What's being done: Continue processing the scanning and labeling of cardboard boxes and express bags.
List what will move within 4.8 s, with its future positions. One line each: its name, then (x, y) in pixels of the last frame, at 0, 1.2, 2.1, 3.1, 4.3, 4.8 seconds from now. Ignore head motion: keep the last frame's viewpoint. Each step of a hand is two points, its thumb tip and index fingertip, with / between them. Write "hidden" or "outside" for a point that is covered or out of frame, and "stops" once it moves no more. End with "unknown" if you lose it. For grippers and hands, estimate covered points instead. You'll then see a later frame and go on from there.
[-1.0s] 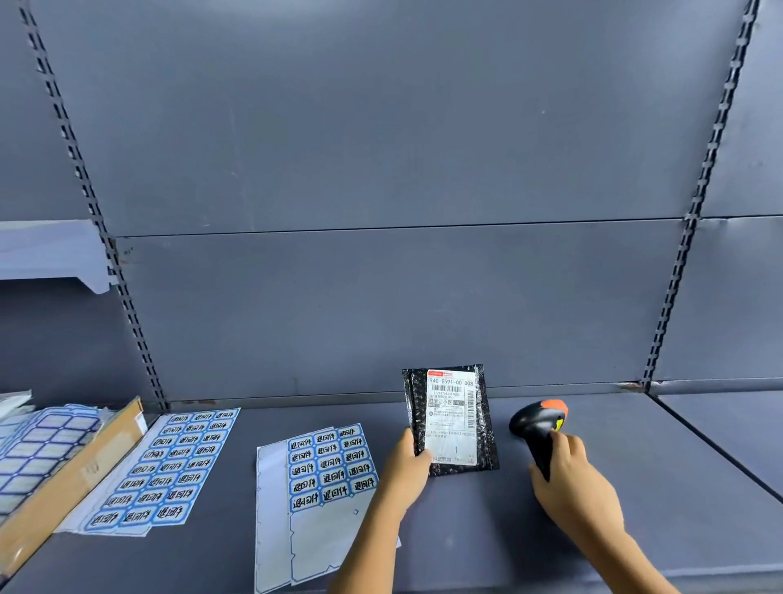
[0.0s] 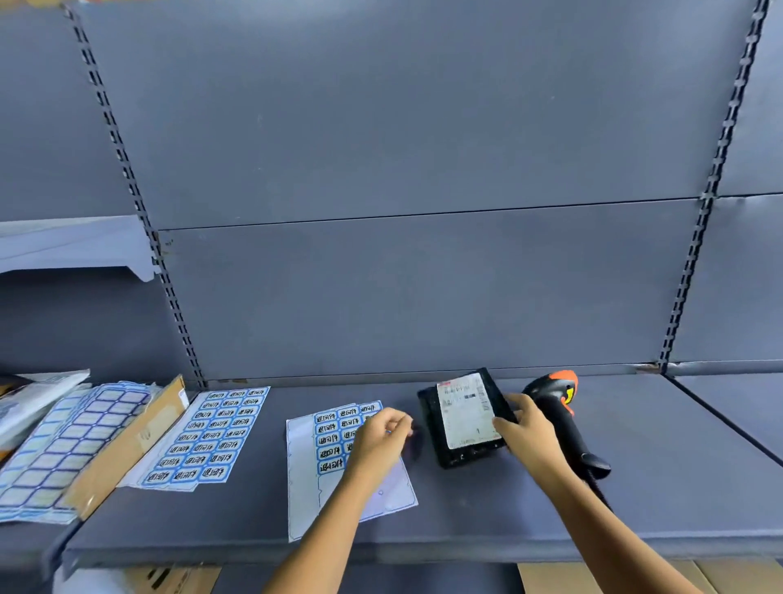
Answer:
small blue-bordered sticker: hidden hidden hidden hidden (414, 435) (494, 432)
left hand: (408, 416)/(414, 423) (384, 453)/(383, 448) (381, 451)/(379, 461) (346, 434)/(349, 447) (383, 452)/(376, 459) (376, 451)/(372, 464)
right hand: (499, 423)/(495, 405) (395, 453)/(403, 445) (390, 457)/(401, 449) (400, 459)/(387, 457) (432, 431)/(428, 441) (507, 427)/(506, 441)

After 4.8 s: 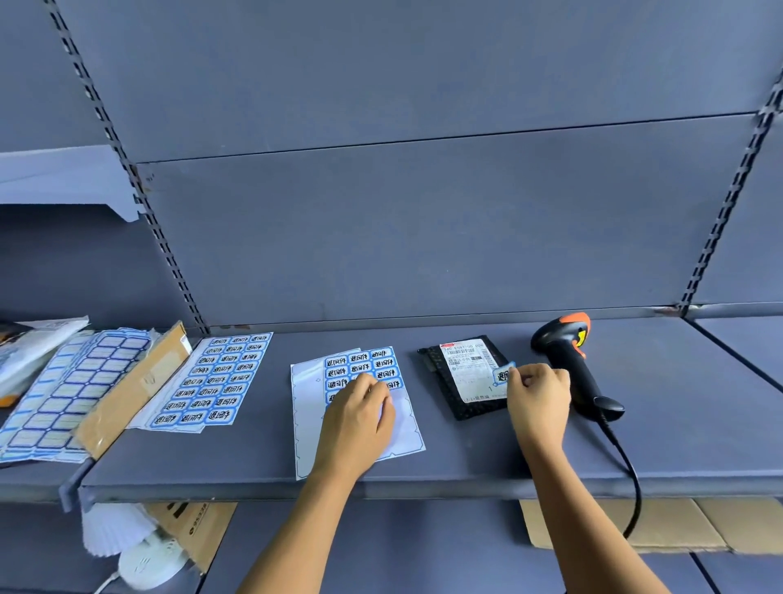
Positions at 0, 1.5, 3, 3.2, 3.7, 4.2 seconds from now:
left hand: (382, 394)/(378, 406) (379, 396)/(374, 411) outside unknown
right hand: (517, 370)/(516, 383) (494, 374)/(504, 355) unknown

